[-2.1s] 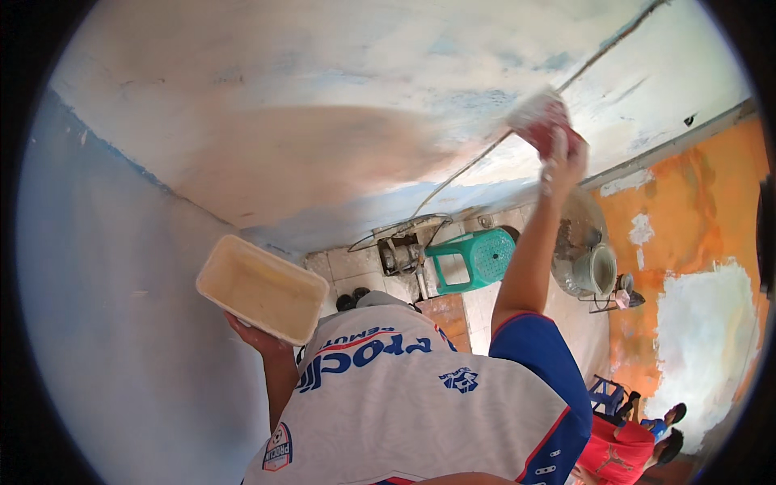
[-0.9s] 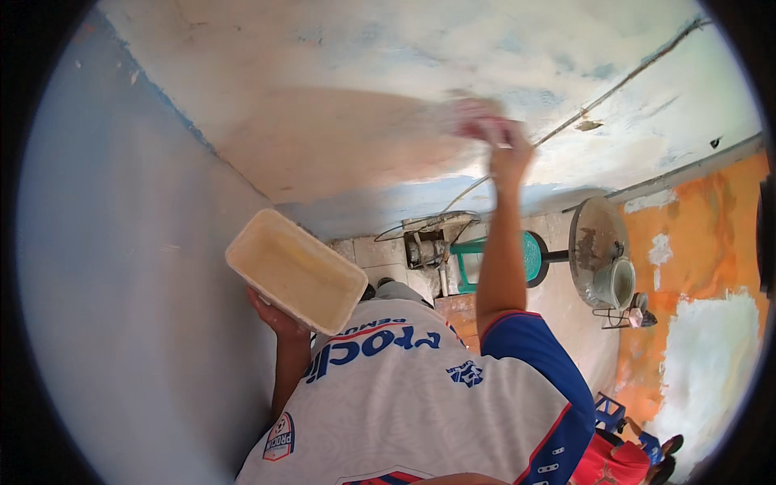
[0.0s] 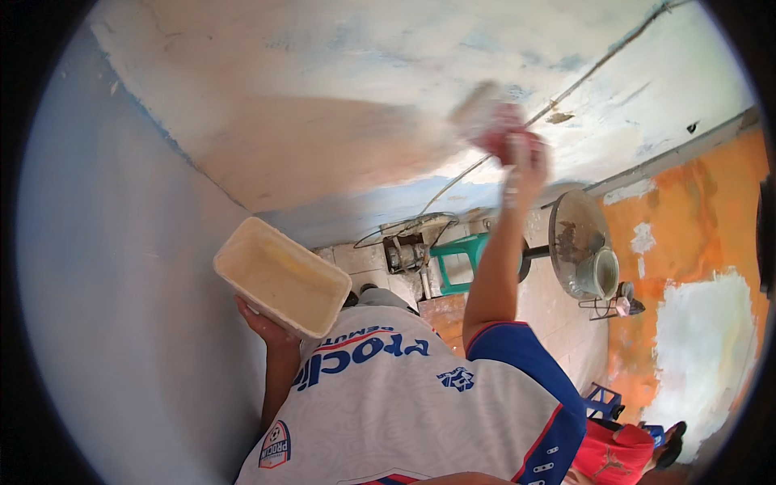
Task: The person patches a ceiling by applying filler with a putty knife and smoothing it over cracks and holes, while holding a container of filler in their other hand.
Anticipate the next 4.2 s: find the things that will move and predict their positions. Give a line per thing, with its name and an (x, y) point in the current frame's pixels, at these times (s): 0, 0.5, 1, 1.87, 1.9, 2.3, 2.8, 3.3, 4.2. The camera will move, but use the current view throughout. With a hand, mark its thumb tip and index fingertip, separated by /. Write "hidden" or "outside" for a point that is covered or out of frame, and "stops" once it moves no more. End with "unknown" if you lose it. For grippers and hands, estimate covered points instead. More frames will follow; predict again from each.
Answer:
beige plastic filler container: (283, 276) (281, 281) (273, 281) (274, 276) (275, 277) (272, 276) (260, 277) (265, 278) (268, 284)
red putty knife: (495, 124) (556, 126) (564, 112) (541, 104) (553, 106) (494, 99) (436, 140) (445, 162) (489, 113)
right hand: (516, 134)/(517, 131) (570, 135)/(572, 135) (578, 125)/(580, 125) (555, 108)/(557, 105) (569, 111)/(570, 108) (510, 99)/(510, 97) (442, 141)/(444, 139) (454, 163)/(455, 160) (501, 113)/(497, 108)

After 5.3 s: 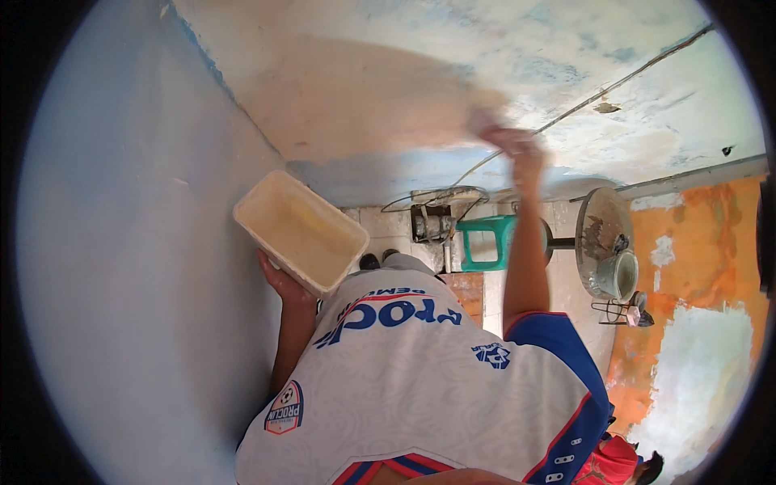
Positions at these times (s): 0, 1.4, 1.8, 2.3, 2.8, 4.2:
beige plastic filler container: (301, 232) (303, 233) (299, 233) hidden hidden (329, 273)
red putty knife: (493, 131) (579, 85) (408, 108) (532, 98) (547, 93) (392, 132)
right hand: (505, 141)/(502, 134) (590, 97)/(595, 96) (417, 111)/(422, 104) (549, 103)/(557, 110) (561, 106)/(567, 106) (401, 139)/(410, 140)

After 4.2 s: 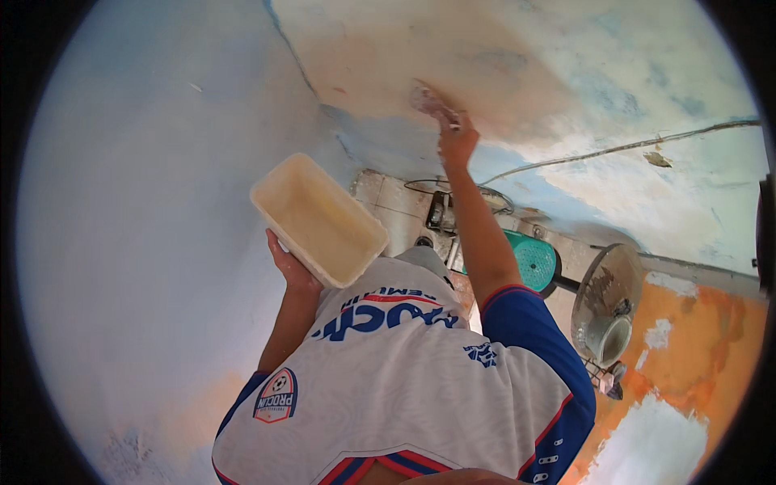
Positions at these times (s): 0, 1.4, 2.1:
red putty knife: (433, 104) (417, 146) (495, 164)
right hand: (439, 115)/(448, 119) (422, 150)/(428, 148) (497, 167)/(500, 169)

